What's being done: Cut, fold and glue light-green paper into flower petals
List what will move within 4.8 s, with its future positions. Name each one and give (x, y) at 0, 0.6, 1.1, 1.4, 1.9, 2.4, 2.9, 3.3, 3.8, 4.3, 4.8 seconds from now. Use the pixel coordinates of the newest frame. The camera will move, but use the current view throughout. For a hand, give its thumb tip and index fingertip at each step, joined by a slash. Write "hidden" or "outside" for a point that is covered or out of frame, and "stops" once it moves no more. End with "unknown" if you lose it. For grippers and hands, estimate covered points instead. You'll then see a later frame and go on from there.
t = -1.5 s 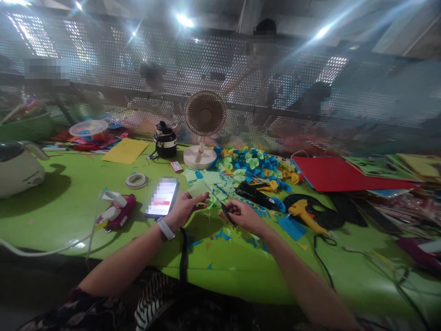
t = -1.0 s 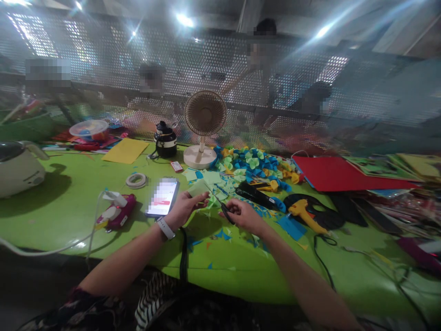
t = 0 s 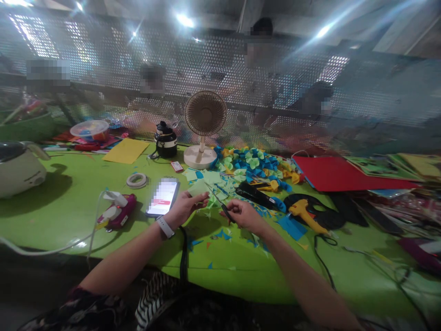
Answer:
black-handled scissors: (223, 207) (223, 206) (222, 206) (223, 207) (236, 201) (232, 201) (234, 202) (236, 205) (231, 211) stops
light-green paper petal piece: (209, 197) (211, 198) (213, 199) (213, 199) (207, 202) (207, 202) (205, 205) (206, 203) (205, 192) (210, 194) (216, 198)
left hand: (208, 195)/(207, 194) (209, 197)/(209, 197) (211, 199)/(211, 200) (211, 199)/(210, 200) (203, 189)/(202, 189) (202, 187)/(190, 175) (205, 211)/(201, 207) (204, 208)/(204, 210) (203, 193)/(203, 192) (209, 196)/(208, 195) (214, 201)/(213, 200)
right hand: (218, 214)/(228, 214) (218, 214)/(228, 214) (218, 214)/(228, 215) (218, 213)/(227, 216) (225, 206)/(232, 208) (230, 207)/(236, 209) (231, 209)/(239, 213) (232, 207)/(238, 209) (221, 185)/(219, 181) (232, 192)/(227, 195) (220, 198)/(226, 203)

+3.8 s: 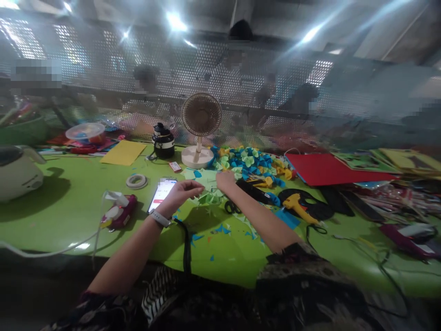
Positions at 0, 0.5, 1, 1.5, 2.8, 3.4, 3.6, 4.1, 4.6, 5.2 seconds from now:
blue pen: hidden (232, 193) (231, 195) (231, 194) (226, 205) (237, 193) (238, 194) (225, 201) stops
light-green paper petal piece: (205, 188) (209, 191) (215, 194) (215, 195) (216, 205) (216, 201) stops
left hand: (203, 189)/(202, 189) (208, 193)/(207, 192) (213, 197)/(212, 196) (215, 198)/(213, 195) (220, 208)/(217, 215) (216, 201)/(216, 205) (212, 196)/(214, 198) (213, 200)/(216, 197) (215, 201)/(217, 200) (215, 199)/(214, 201)
right hand: (219, 182)/(217, 179) (229, 189)/(225, 191) (219, 194)/(225, 199) (220, 193)/(225, 198) (220, 204)/(214, 202) (230, 190)/(228, 188) (228, 192)/(227, 192) (219, 200)/(221, 209) (218, 202)/(219, 212) (220, 202)/(222, 214)

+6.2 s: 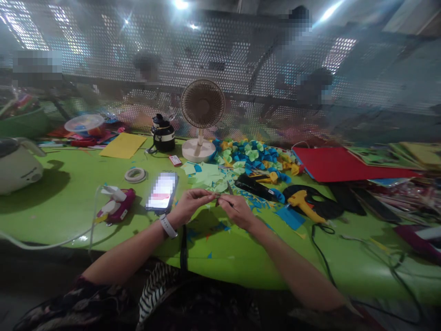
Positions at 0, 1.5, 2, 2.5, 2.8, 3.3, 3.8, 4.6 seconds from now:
left hand: (215, 198)/(214, 198) (208, 190)/(206, 191) (210, 192)/(207, 192) stops
right hand: (219, 200)/(220, 210) (215, 201)/(209, 197) (214, 201)/(209, 197) (214, 201)/(210, 197) (216, 199)/(212, 200) (217, 197)/(212, 195) (214, 201)/(211, 195) (213, 202)/(209, 200)

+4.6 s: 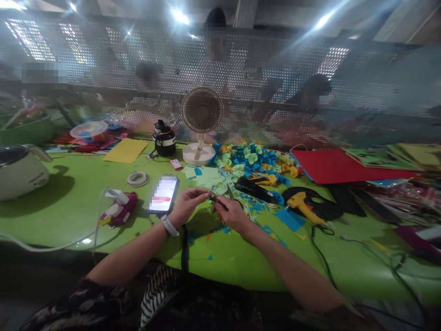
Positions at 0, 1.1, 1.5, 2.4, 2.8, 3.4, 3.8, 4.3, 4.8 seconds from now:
blue pen: (220, 203) (221, 202) (235, 189) (229, 198) (234, 196) (232, 195) (226, 198) (226, 200) (225, 201)
left hand: (210, 196)/(209, 194) (201, 184)/(198, 174) (207, 193)/(209, 184) (210, 194)/(214, 188) (217, 204)/(219, 204) (215, 197)/(215, 198) (212, 194)/(213, 194) (214, 199)/(214, 195) (213, 198)/(212, 196)
right hand: (214, 204)/(210, 202) (215, 203)/(214, 204) (229, 190)/(227, 193) (217, 201)/(220, 204) (222, 193)/(221, 196) (222, 191)/(221, 197) (219, 195)/(225, 206) (218, 197)/(224, 208) (217, 198)/(223, 209)

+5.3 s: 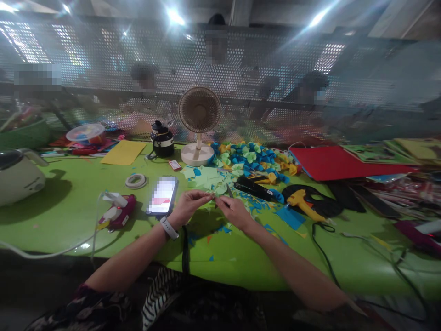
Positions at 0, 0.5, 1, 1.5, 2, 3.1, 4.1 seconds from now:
right hand: (215, 199)/(219, 211) (215, 202)/(211, 200) (213, 204)/(209, 201) (214, 204)/(210, 200) (214, 204)/(211, 205) (216, 200)/(213, 202) (215, 201)/(212, 206)

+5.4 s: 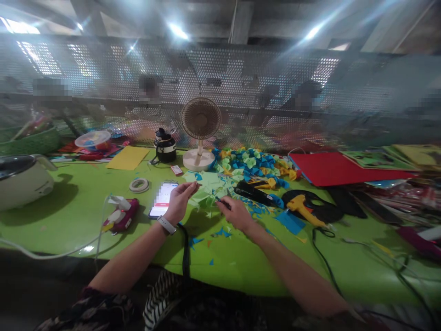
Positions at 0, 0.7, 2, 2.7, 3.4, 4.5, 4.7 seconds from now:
light-green paper petal piece: (199, 186) (213, 199) (211, 202) hidden hidden hidden hidden
light-green paper petal piece: hidden hidden hidden (208, 202) (215, 200) (220, 203) (219, 202)
left hand: (196, 185)/(196, 185) (211, 200)/(211, 201) (210, 201)/(207, 201) (206, 203)/(207, 204) (210, 203)/(212, 203) (216, 206)/(213, 209) (216, 207)/(212, 208)
right hand: (217, 203)/(219, 208) (220, 201)/(216, 195) (223, 197)/(220, 200) (222, 222)/(222, 220) (219, 201)/(220, 200) (221, 203)/(225, 205) (220, 201)/(224, 205)

